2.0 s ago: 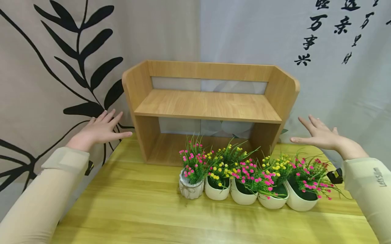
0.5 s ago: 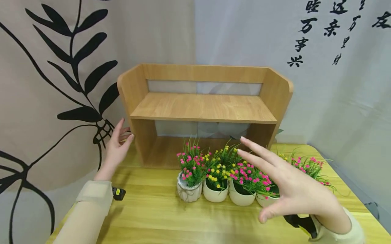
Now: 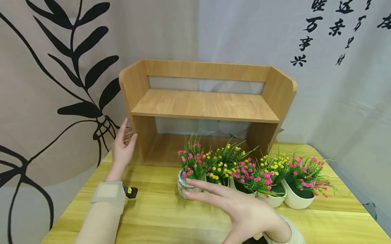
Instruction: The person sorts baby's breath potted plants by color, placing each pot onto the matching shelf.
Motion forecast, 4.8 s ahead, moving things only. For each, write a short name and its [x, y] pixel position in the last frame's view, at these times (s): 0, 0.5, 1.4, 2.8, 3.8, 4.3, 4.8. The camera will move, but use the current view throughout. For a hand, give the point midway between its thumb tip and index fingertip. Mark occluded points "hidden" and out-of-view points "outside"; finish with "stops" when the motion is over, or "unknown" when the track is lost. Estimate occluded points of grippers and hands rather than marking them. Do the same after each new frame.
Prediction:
pink flowers in round white pot with twine bow: [191, 174] [191, 174] [191, 174] [185, 174] stops
right hand: [196, 221] [181, 216] [195, 200] [186, 179] [177, 175] stops

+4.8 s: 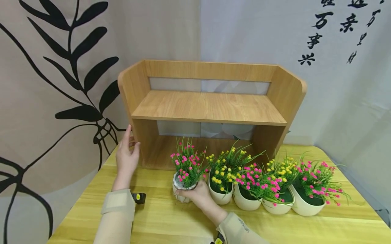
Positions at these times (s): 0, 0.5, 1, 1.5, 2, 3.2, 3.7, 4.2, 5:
pink flowers in round white pot with twine bow: [186, 180] [187, 180] [186, 179] [184, 180] [183, 180] [193, 177] [202, 160] [202, 147] [183, 115]
right hand: [179, 182] [178, 183] [180, 183] [177, 184] [175, 187] [187, 182] [196, 165] [197, 149] [178, 122]

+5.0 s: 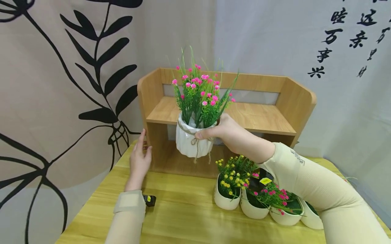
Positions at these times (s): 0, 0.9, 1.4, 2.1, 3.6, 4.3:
pink flowers in round white pot with twine bow: [197, 119] [184, 94] [179, 92] [176, 91] stops
right hand: [192, 125] [180, 94] [174, 93] [174, 92] [187, 104] [189, 202]

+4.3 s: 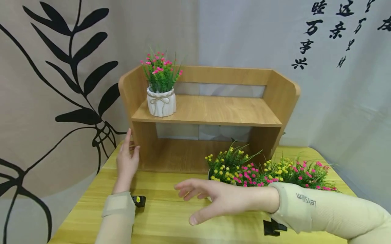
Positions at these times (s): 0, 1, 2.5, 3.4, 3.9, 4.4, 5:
yellow flowers in oval cream pot: [225, 171] [225, 171] [211, 176] [205, 176] [204, 177] [202, 177] [193, 178]
right hand: [178, 201] [225, 204] [209, 182] [201, 181] [200, 180] [200, 183] [194, 187]

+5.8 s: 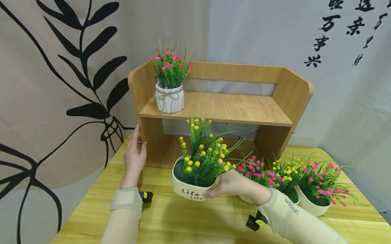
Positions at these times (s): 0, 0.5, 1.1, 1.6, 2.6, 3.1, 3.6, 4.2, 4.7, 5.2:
yellow flowers in oval cream pot: [197, 171] [193, 171] [183, 177] [181, 177] [180, 158] [181, 156] [180, 154] [179, 149] [179, 147] [178, 146]
right hand: [198, 183] [192, 183] [186, 190] [184, 192] [180, 165] [181, 164] [179, 161] [180, 154] stops

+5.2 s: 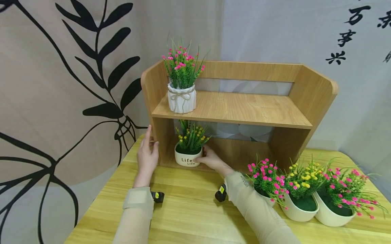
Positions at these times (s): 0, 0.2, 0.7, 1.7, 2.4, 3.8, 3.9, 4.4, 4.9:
pink flowers in oval cream pot: [266, 183] [266, 183] [266, 183] [266, 183] [266, 183] [256, 183] [253, 182] [249, 182] [249, 181]
right hand: [192, 151] [191, 151] [194, 151] [201, 191] [237, 210] [250, 190] [247, 188] [243, 182] [243, 183]

